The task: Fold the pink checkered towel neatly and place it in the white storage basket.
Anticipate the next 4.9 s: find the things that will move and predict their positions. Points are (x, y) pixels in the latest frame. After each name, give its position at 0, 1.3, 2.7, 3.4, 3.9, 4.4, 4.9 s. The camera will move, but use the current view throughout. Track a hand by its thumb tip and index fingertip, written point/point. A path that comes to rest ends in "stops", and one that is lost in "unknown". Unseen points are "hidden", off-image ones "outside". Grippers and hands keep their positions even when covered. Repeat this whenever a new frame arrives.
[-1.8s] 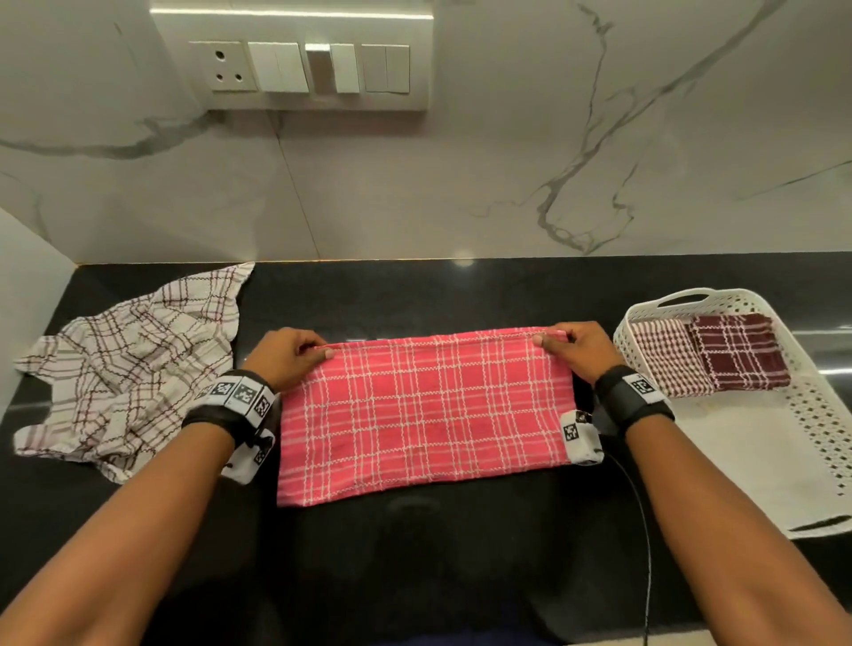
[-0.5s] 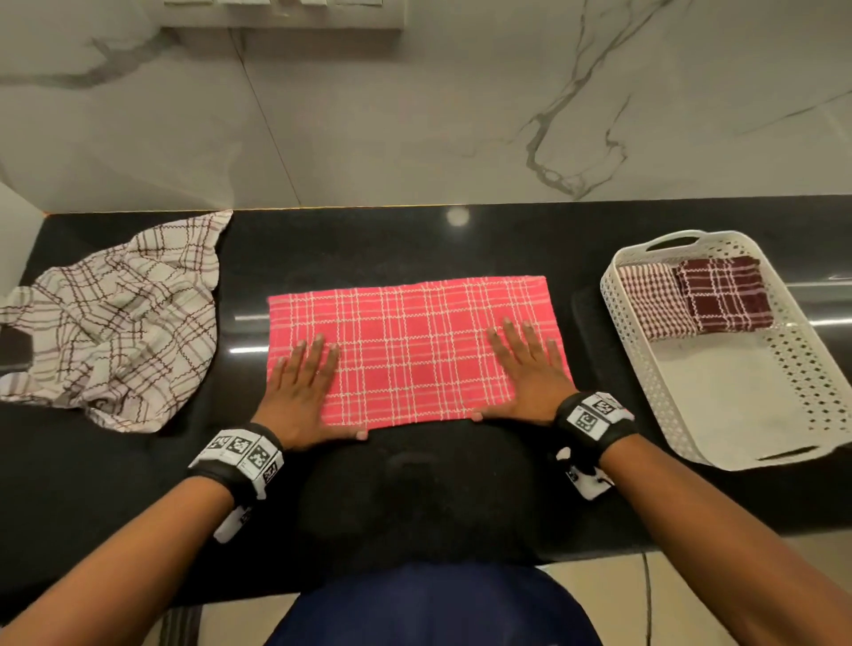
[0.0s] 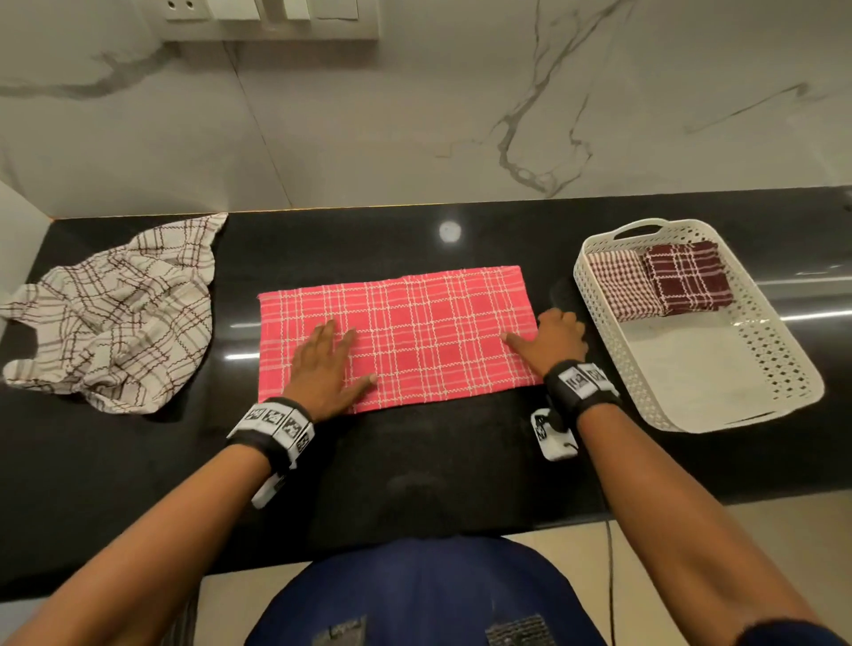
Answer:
pink checkered towel: (399, 340) (447, 346) (419, 348) (422, 336) (419, 334) (420, 361) (425, 353)
left hand: (381, 378)/(356, 326) (414, 364)/(405, 337) (401, 323)/(401, 306) (429, 397)/(417, 344) (392, 385)/(405, 363) (373, 411)/(377, 399) (376, 343)/(372, 348)
right hand: (504, 335)/(542, 327) (482, 310)/(487, 313) (403, 332)/(414, 294) (439, 421)/(444, 348) (441, 407)/(442, 355) (493, 404)/(475, 392) (479, 341)/(476, 354)

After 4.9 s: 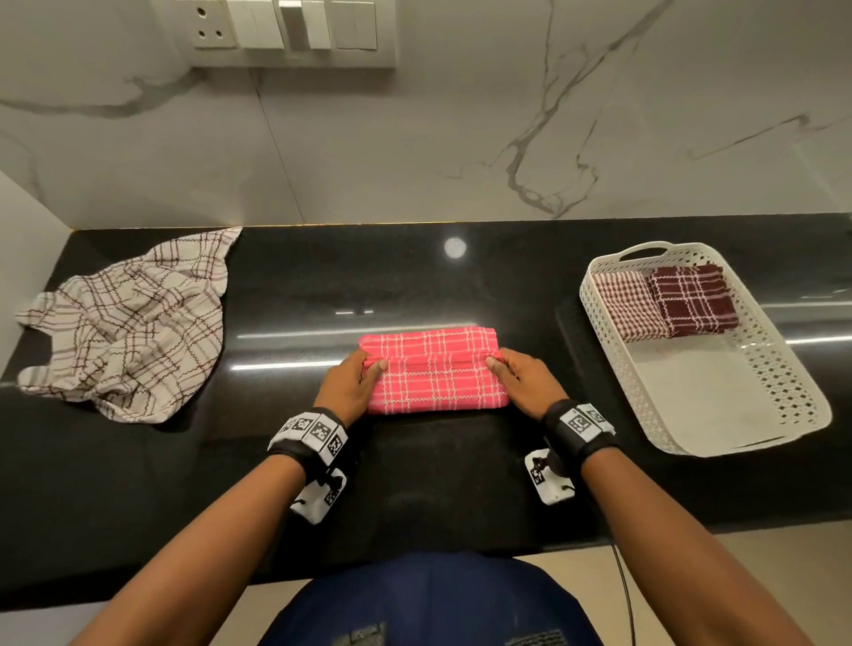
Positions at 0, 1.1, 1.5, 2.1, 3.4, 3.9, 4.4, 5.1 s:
pink checkered towel: (433, 372) (432, 365) (430, 359) (430, 364) (411, 369) (415, 375) (405, 373) (450, 384)
left hand: (384, 360)/(380, 365) (378, 327)/(360, 339) (423, 359)/(412, 322) (422, 378)/(392, 332) (402, 419)/(413, 394) (381, 371)/(377, 368) (368, 370)/(363, 362) (459, 368)/(454, 358)
right hand: (487, 361)/(484, 374) (484, 326)/(495, 348) (423, 370)/(423, 325) (457, 361)/(498, 324) (425, 387)/(421, 380) (396, 346)/(417, 352) (382, 419)/(377, 357) (473, 359)/(477, 356)

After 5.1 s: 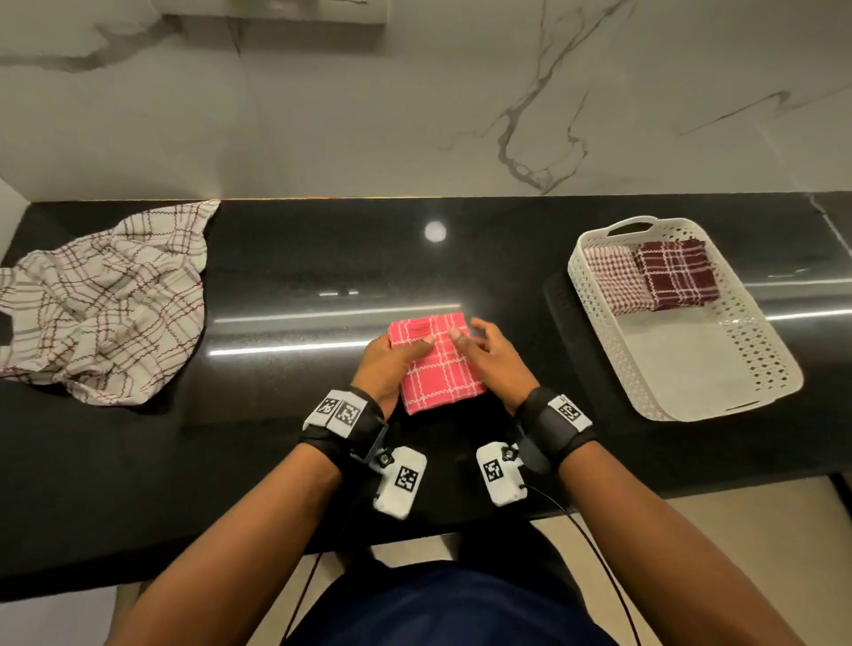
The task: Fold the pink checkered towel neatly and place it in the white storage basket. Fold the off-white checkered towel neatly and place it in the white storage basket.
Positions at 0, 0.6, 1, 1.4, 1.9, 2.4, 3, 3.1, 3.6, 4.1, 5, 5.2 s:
pink checkered towel: (435, 361) (672, 348) (681, 344) (661, 346) stops
off-white checkered towel: (109, 306) (109, 306) (109, 306) (109, 306) (94, 302) (185, 338) (164, 340) (159, 340) (285, 345) (352, 327) (361, 318) (358, 328)
left hand: (445, 342)/(439, 333) (664, 343)/(653, 343) (663, 323)/(649, 326) (409, 331)/(407, 326) (142, 367)/(97, 343) (224, 432)/(174, 373) (230, 400)/(229, 398) (228, 392)/(228, 396) (163, 341)/(173, 343) (239, 193)/(233, 159) (246, 328)/(234, 326) (257, 341)/(267, 343)
right hand: (459, 333)/(462, 331) (682, 332)/(669, 332) (676, 310)/(683, 325) (433, 312)/(432, 304) (185, 370)/(185, 363) (250, 391)/(239, 363) (219, 373)/(229, 369) (233, 341)/(238, 343) (401, 274)/(393, 282) (456, 196)/(481, 192) (446, 382)/(460, 362) (459, 368)/(460, 357)

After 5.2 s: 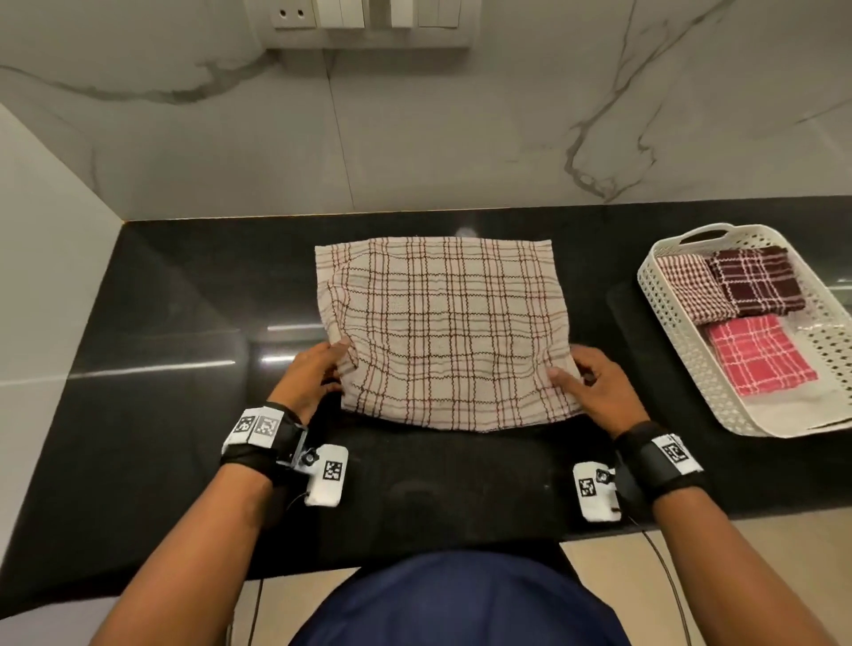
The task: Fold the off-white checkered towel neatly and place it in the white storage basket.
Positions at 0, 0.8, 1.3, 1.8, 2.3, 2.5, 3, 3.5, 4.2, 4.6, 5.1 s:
off-white checkered towel: (446, 333) (432, 423) (459, 356) (465, 360) (476, 375) (474, 377) (478, 350) (464, 313) (459, 295) (451, 293) (454, 305)
left hand: (353, 345)/(359, 347) (362, 418)/(334, 363) (425, 370)/(386, 312) (467, 492)/(450, 457) (454, 446)/(445, 435) (433, 467)/(434, 434) (348, 373)/(351, 363) (349, 323)/(348, 336) (335, 274)/(336, 287) (339, 281)/(317, 265) (417, 384)/(379, 311)
right hand: (550, 373)/(549, 362) (535, 404)/(562, 369) (506, 339)/(525, 288) (477, 483)/(478, 465) (488, 453)/(484, 440) (508, 447)/(494, 436) (586, 382)/(578, 375) (554, 319)/(554, 320) (555, 260)/(557, 266) (541, 273)/(558, 254) (461, 392)/(473, 310)

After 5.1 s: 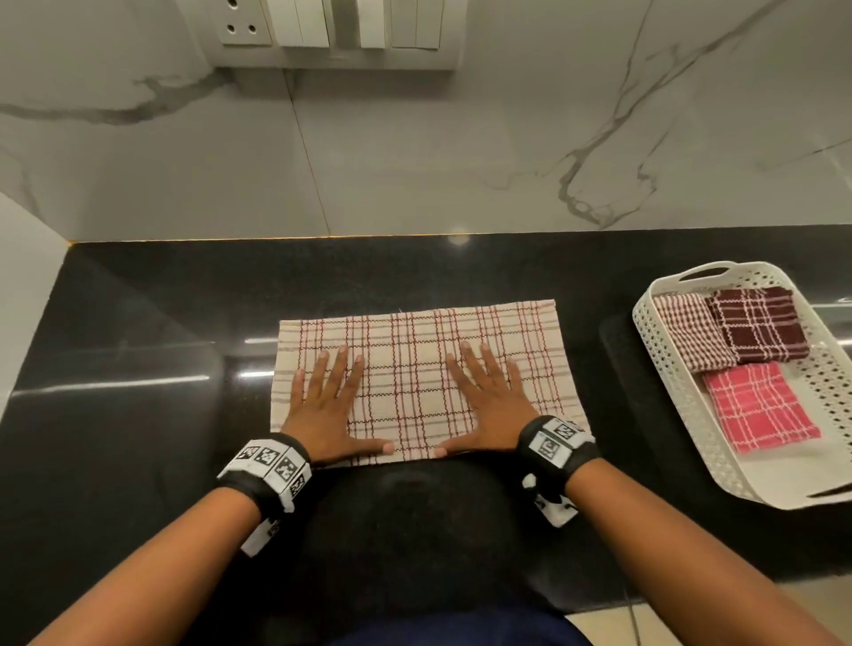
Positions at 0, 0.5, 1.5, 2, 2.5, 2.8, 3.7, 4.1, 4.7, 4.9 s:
off-white checkered towel: (426, 381) (425, 397) (451, 409) (519, 400) (510, 400) (506, 396) (503, 406) (505, 405) (498, 395) (506, 420)
left hand: (390, 441)/(351, 354) (380, 485)/(347, 377) (406, 429)/(394, 391) (494, 418)/(479, 388) (447, 347)/(436, 364) (429, 346)/(425, 356) (492, 417)/(456, 357) (518, 502)/(506, 426) (457, 454)/(466, 436) (452, 458)/(465, 444)
right hand: (438, 449)/(454, 353) (542, 407)/(568, 375) (494, 363)/(492, 369) (555, 375)/(554, 379) (457, 442)/(453, 409) (470, 472)/(462, 460) (509, 412)/(524, 335) (533, 505)/(533, 422) (553, 457)/(535, 439) (581, 456)/(572, 451)

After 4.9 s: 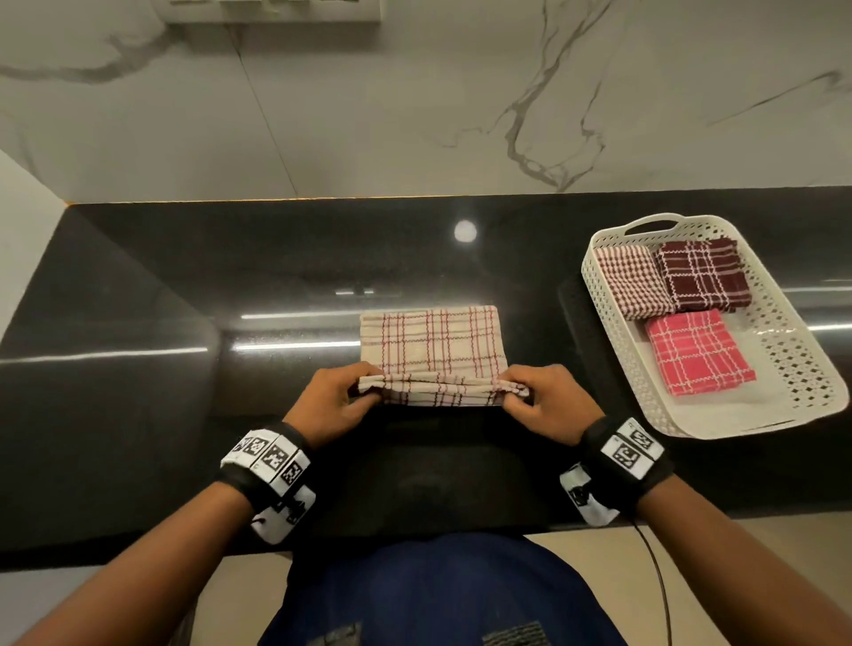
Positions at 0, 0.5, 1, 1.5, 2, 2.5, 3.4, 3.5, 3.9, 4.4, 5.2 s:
off-white checkered towel: (434, 356) (437, 342) (434, 341) (431, 344) (427, 340) (434, 267) (442, 335) (440, 334) (429, 337) (425, 351) (721, 352)
left hand: (382, 390)/(393, 376) (375, 310)/(371, 331) (365, 313)/(350, 317) (417, 358)/(396, 312) (417, 343)/(404, 358) (388, 233)/(450, 254) (420, 333)/(421, 345) (414, 321)/(408, 349) (405, 321)/(399, 351) (413, 341)/(414, 346) (685, 334)/(679, 331)
right hand: (503, 390)/(496, 387) (489, 306)/(490, 324) (486, 308)/(504, 307) (440, 366)/(451, 308) (467, 335)/(487, 337) (458, 298)/(442, 288) (439, 307)/(437, 301) (433, 304)/(435, 300) (425, 337)/(417, 299) (428, 352)/(451, 324) (744, 316)/(727, 332)

